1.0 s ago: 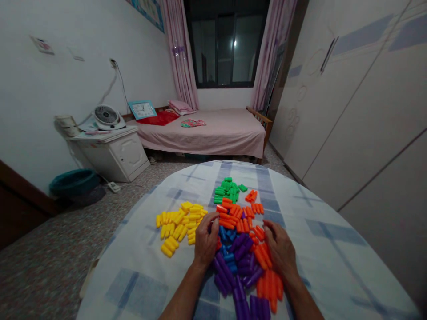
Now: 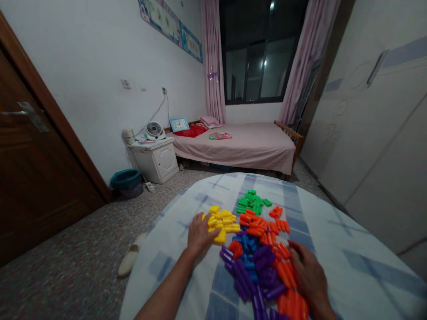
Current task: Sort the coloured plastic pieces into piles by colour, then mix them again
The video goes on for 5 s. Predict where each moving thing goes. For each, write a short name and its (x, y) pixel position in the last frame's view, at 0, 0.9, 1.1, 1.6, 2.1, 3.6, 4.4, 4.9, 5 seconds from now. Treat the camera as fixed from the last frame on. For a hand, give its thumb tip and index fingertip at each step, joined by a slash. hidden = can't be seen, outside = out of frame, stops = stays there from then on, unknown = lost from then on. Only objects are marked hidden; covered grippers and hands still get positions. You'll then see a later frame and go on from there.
yellow plastic pieces: (221, 222) (223, 228) (226, 226) (231, 224) (228, 231) (240, 237) (259, 241) (260, 236) (260, 236)
left hand: (217, 231)/(210, 215) (213, 222)/(214, 213) (220, 224)/(218, 213) (237, 218)/(238, 210) (208, 216)/(210, 210) (217, 251)/(215, 229) (247, 235)/(252, 228) (246, 198)/(244, 193) (251, 196)/(248, 189)

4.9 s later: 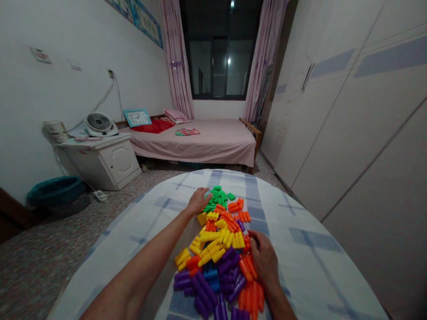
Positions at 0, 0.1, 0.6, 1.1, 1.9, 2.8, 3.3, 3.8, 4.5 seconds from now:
green plastic pieces: (219, 198) (219, 199) (220, 203) (226, 209) (225, 219) (225, 229) (224, 224) (237, 242) (238, 242)
left hand: (210, 195)/(210, 190) (216, 192)/(213, 185) (228, 193)/(223, 192) (234, 206)/(231, 210) (242, 198)/(236, 200) (232, 220)/(231, 221) (230, 211)/(221, 215) (241, 241)/(242, 237) (202, 219)/(203, 221)

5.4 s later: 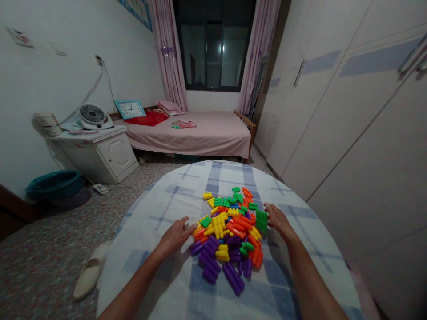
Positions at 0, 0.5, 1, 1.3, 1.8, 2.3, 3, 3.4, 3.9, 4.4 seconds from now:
pile of multicoloured plastic pieces: (229, 235) (229, 234) (228, 235) (229, 237) (227, 238) (228, 225) (227, 226) (228, 226) (230, 224) (226, 228)
left hand: (195, 223)/(189, 218) (218, 224)/(210, 213) (234, 216)/(227, 203) (231, 220)/(233, 202) (208, 293)/(207, 244) (234, 242)/(226, 218) (211, 248)/(205, 213) (230, 234)/(218, 206) (230, 209)/(229, 189) (213, 304)/(223, 252)
right hand: (267, 205)/(262, 205) (247, 225)/(245, 218) (240, 209)/(230, 209) (240, 208)/(231, 211) (262, 261)/(260, 251) unknown

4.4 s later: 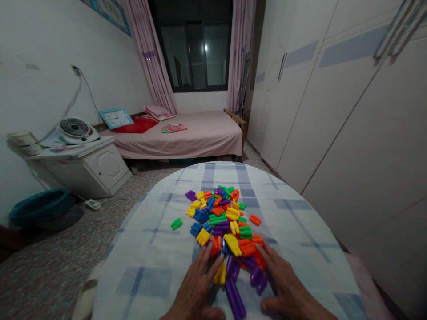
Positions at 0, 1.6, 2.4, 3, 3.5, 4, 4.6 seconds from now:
pile of multicoloured plastic pieces: (223, 231) (219, 223) (218, 227) (220, 227) (220, 222) (218, 219) (219, 230)
left hand: (216, 314)/(222, 258) (209, 195)/(206, 191) (198, 220)/(197, 206) (218, 249)/(211, 219) (204, 196)/(198, 186) (211, 188)/(212, 190) (211, 233)/(212, 213)
right hand: (266, 304)/(257, 248) (222, 194)/(221, 190) (239, 218)/(235, 199) (234, 243)/(234, 213) (222, 195)/(223, 188) (214, 186)/(213, 182) (225, 236)/(220, 210)

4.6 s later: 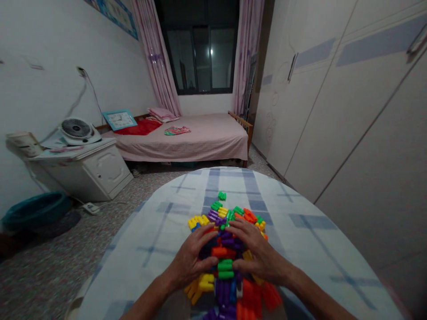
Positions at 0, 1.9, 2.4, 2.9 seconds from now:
pile of multicoloured plastic pieces: (226, 253) (230, 243) (230, 243) (226, 241)
left hand: (216, 261)/(218, 232) (194, 210)/(196, 206) (193, 209)/(200, 212) (192, 209)/(199, 212)
right hand: (235, 267)/(227, 230) (273, 246)/(277, 237) (263, 218)/(266, 205) unknown

